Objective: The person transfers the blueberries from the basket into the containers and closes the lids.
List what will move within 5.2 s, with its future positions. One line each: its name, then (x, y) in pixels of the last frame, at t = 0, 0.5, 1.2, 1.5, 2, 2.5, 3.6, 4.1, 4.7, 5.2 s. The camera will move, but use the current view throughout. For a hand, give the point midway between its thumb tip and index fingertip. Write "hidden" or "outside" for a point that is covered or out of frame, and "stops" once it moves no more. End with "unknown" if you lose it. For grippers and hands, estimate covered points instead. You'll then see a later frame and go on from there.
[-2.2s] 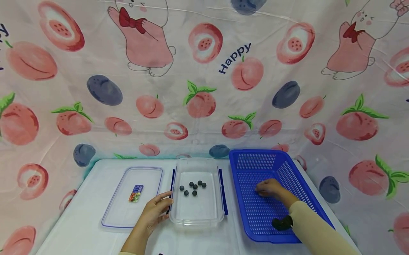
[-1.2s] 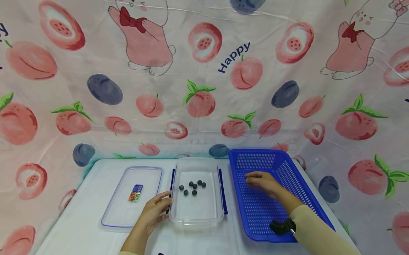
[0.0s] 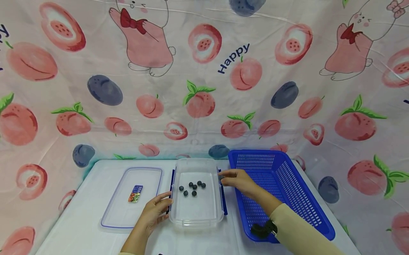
dark blueberry: (220, 176) (208, 180) (198, 186) (197, 187) hidden hidden (212, 184) stops
left hand: (173, 196) (173, 195) (172, 195) (173, 196) (172, 195) (172, 195) (132, 185) (107, 197) (112, 201) (115, 200)
right hand: (221, 177) (209, 179) (198, 188) (198, 188) (198, 189) (195, 186) (150, 195) (143, 204) (156, 199) (155, 199)

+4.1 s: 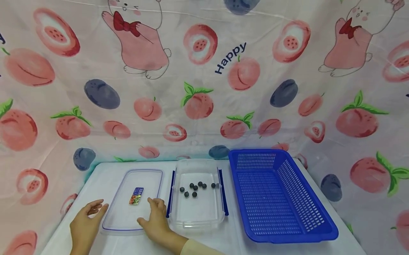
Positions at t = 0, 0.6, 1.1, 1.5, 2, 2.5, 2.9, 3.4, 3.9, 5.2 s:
clear lid with blue trim and label: (134, 199) (134, 199) (134, 200) (130, 202) (124, 201) (119, 195) (124, 193) (140, 192) (166, 191) (194, 185)
left hand: (107, 201) (112, 205) (116, 204) (112, 207) (104, 209) (98, 203) (100, 200) (117, 197) (141, 195) (173, 187)
right hand: (143, 207) (157, 201) (156, 202) (153, 201) (148, 199) (145, 194) (150, 192) (168, 191) (192, 192) (218, 189)

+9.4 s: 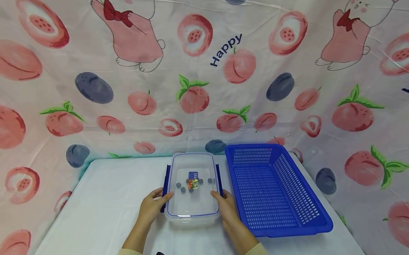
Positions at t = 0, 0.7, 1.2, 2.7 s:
left hand: (169, 190) (170, 187) (170, 185) (172, 181)
right hand: (218, 190) (220, 188) (219, 187) (218, 181)

